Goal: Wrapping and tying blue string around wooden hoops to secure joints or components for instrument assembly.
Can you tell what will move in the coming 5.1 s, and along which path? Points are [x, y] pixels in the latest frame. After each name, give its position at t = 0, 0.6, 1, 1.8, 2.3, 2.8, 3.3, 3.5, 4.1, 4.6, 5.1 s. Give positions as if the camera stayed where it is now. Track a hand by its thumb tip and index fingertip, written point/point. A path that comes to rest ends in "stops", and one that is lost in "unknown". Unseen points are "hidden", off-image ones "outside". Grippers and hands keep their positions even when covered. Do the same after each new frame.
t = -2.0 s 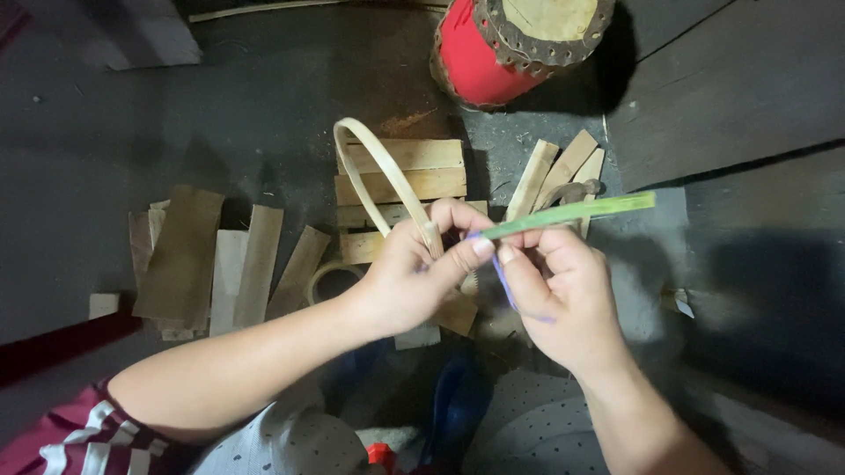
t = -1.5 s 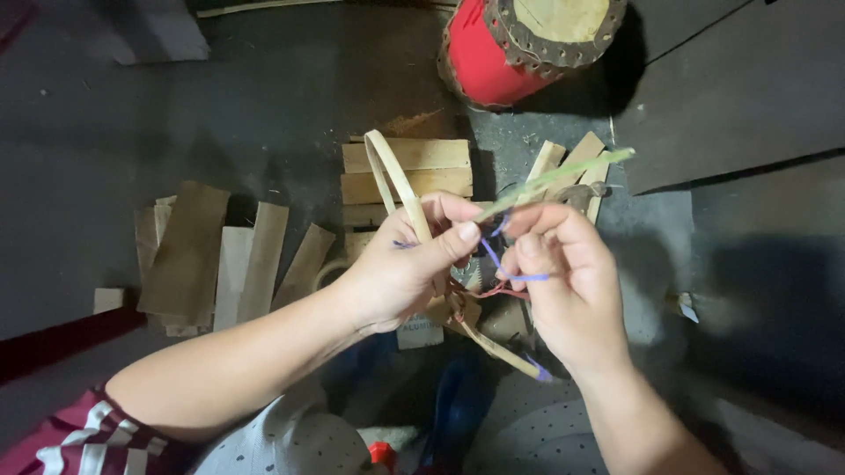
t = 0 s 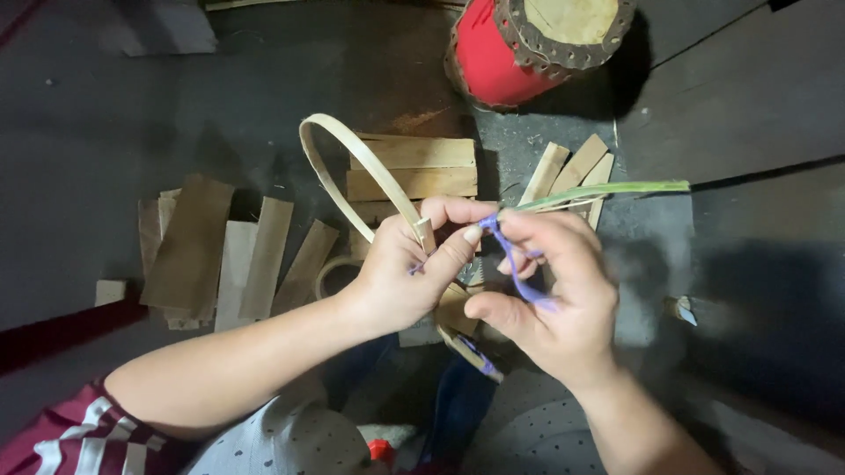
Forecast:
bamboo hoop: [367, 185] [372, 183] [386, 180] [379, 186] [387, 183] [392, 194] [396, 190] [380, 184] [388, 185] [380, 193] [376, 190]
bundle of thin bamboo strips: [456, 253] [437, 265] [446, 266] [446, 268] [439, 272] [439, 276] [442, 271] [438, 259] [439, 269] [432, 273] [435, 275]
blue string: [508, 253] [484, 239] [495, 244] [498, 251] [495, 251] [494, 253] [499, 238] [492, 237] [496, 234] [501, 229] [511, 252]
left hand: [477, 235]/[494, 211] [460, 223]/[479, 215] [467, 226]/[490, 217] [477, 251]/[490, 217] [472, 233]/[493, 228] [474, 242]/[498, 234] [472, 233]/[494, 222] [464, 219]/[480, 212] [481, 236]/[497, 228] [480, 233]/[502, 213] [489, 228]/[507, 229]
right hand: [478, 309]/[510, 225] [544, 239]/[505, 254] [500, 250]/[506, 229] [512, 239]/[507, 233] [510, 246]/[512, 239] [505, 244]/[507, 243] [511, 241]/[530, 232] [583, 336]/[588, 300] [501, 236]/[506, 235] [521, 230]/[513, 231] [520, 234]/[508, 251]

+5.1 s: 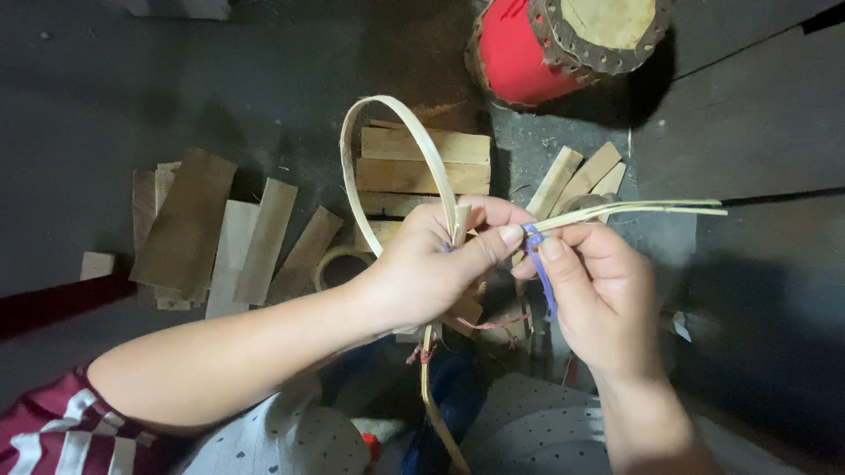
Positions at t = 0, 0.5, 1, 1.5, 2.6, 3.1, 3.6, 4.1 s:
bamboo hoop: [400, 182] [421, 184] [419, 201] [411, 207] [404, 200] [418, 205] [419, 194] [432, 205]
blue string: [537, 259] [523, 267] [511, 269] [507, 268] [489, 262] [485, 265] [501, 273] [494, 261]
left hand: [518, 232]/[536, 235] [511, 233]/[518, 256] [509, 241]/[507, 247] [497, 229]/[488, 240] [477, 225]/[469, 247] [486, 220]/[480, 241] [489, 239]/[468, 264] [485, 226]/[475, 249]
right hand: [549, 241]/[533, 256] [540, 247]/[542, 245] [529, 251]/[523, 244] [523, 252]/[533, 250] [552, 252]/[545, 256] [498, 235]/[498, 240] [509, 260]/[505, 251] [502, 254]/[508, 248]

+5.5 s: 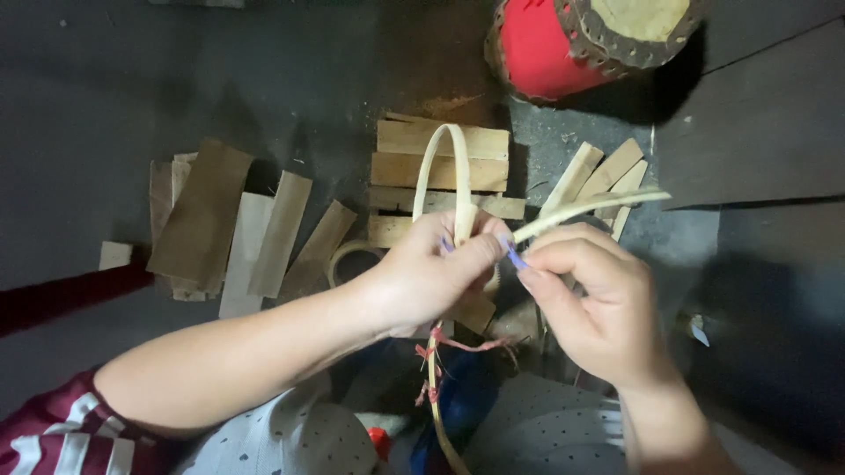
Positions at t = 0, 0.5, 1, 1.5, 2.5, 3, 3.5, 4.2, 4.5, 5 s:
bamboo hoop: [444, 195] [443, 156] [463, 182] [444, 181] [401, 157] [395, 168] [429, 164] [402, 167] [397, 164] [401, 186]
bundle of thin bamboo strips: [459, 288] [465, 279] [466, 289] [457, 275] [467, 262] [465, 260] [475, 269] [474, 265] [472, 264] [439, 263]
blue string: [516, 259] [526, 267] [512, 263] [534, 234] [501, 244] [507, 229] [509, 250] [515, 243] [518, 247] [502, 227]
left hand: [507, 240]/[505, 258] [511, 254]/[507, 243] [490, 244]/[495, 249] [501, 241]/[504, 226] [502, 241]/[513, 231] [495, 239]/[504, 217] [506, 264]/[512, 247] [503, 257]/[512, 244] [497, 253]/[503, 242] [477, 229]/[496, 231]
right hand: [525, 268]/[525, 271] [530, 249]/[526, 257] [514, 264]/[512, 267] [584, 255]/[581, 248] [527, 248]/[524, 244] [531, 241]/[545, 241] [529, 246]/[523, 260] [531, 251]/[531, 252] [549, 262]/[531, 260] [561, 257]/[535, 249]

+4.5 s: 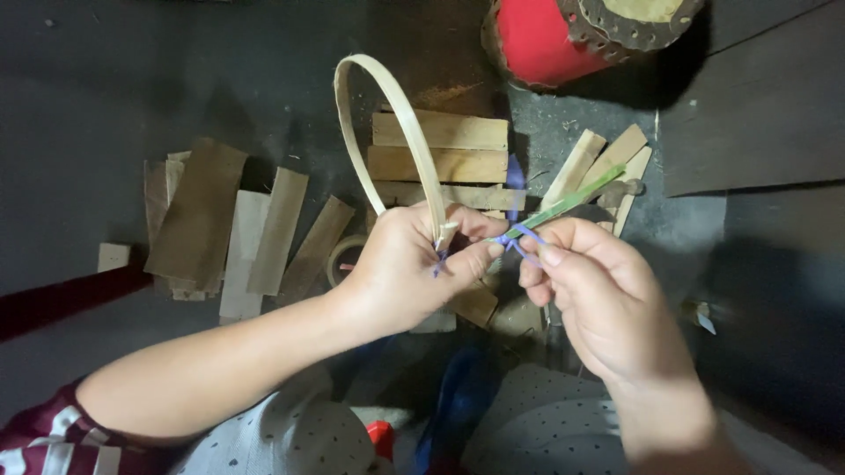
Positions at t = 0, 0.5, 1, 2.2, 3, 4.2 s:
bamboo hoop: [389, 156] [395, 179] [391, 173] [383, 171] [375, 162] [429, 146]
bundle of thin bamboo strips: [469, 257] [436, 256] [431, 255] [424, 252] [804, 230] hidden
blue string: [516, 239] [499, 218] [495, 216] hidden hidden [469, 286]
left hand: [494, 246]/[500, 234] [474, 221]/[493, 223] [467, 211]/[487, 206] [455, 196]/[464, 190] [458, 207]/[451, 193] [426, 176]/[431, 187]
right hand: [548, 254]/[530, 252] [560, 249]/[534, 241] [498, 252]/[488, 261] unknown

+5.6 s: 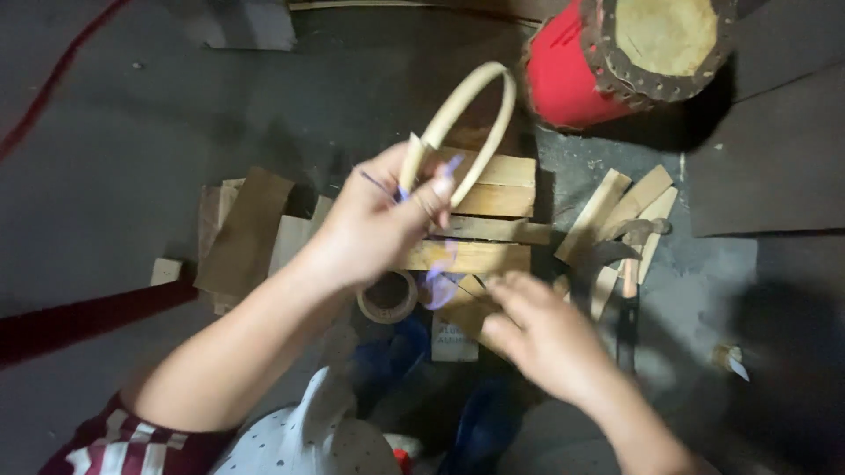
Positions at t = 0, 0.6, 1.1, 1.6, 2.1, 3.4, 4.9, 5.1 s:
bamboo hoop: [457, 148] [498, 194] [459, 186] [517, 206] [543, 244] [523, 275] [527, 309] [520, 273]
blue string: [440, 270] [500, 316] [588, 292] [562, 302] [504, 255] [505, 256] [557, 287] [521, 209]
left hand: [453, 180]/[448, 187] [509, 244]/[513, 230] [462, 267]/[505, 224] [490, 259]/[512, 257] [497, 262]/[504, 259] [495, 251]/[505, 245] [493, 272]/[494, 270] [473, 234]/[474, 233]
right hand: [495, 322]/[487, 283] [513, 279]/[499, 266] [593, 269]/[584, 261] [552, 282]/[530, 259] [517, 273]/[505, 258] [513, 291]/[508, 280] [577, 223]/[583, 185] [547, 284]/[536, 260]

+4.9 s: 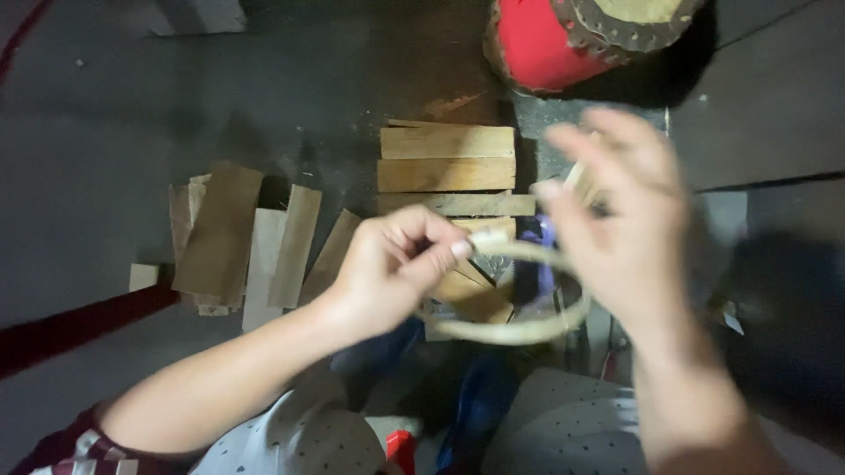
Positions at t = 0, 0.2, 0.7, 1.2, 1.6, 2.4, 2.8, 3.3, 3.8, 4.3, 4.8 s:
bamboo hoop: [502, 288] [492, 251] [502, 273] [455, 211] [513, 261] [492, 212] [460, 175] [460, 206] [449, 212] [454, 200] [412, 155]
blue string: [531, 261] [487, 184] [459, 256] [428, 278] [536, 226] [459, 224] [437, 242] [471, 292] [450, 236] [406, 209] [425, 217]
left hand: [465, 253]/[466, 251] [440, 215]/[441, 214] [430, 208]/[436, 204] [421, 204]/[422, 200] [500, 303]/[484, 313] [440, 226]/[453, 209] [426, 220]/[430, 209] [461, 266]/[452, 260] [457, 273]/[453, 266] [405, 208]/[411, 202] [391, 194]/[389, 188]
right hand: [546, 193]/[548, 152] [519, 260]/[507, 236] [471, 260]/[465, 267] [440, 372]/[452, 391] [575, 127]/[565, 148] [504, 279]/[492, 216] [471, 297]/[450, 286] [499, 322]/[496, 327] [470, 197]/[467, 225] [453, 253]/[452, 209] [458, 253]/[437, 256]

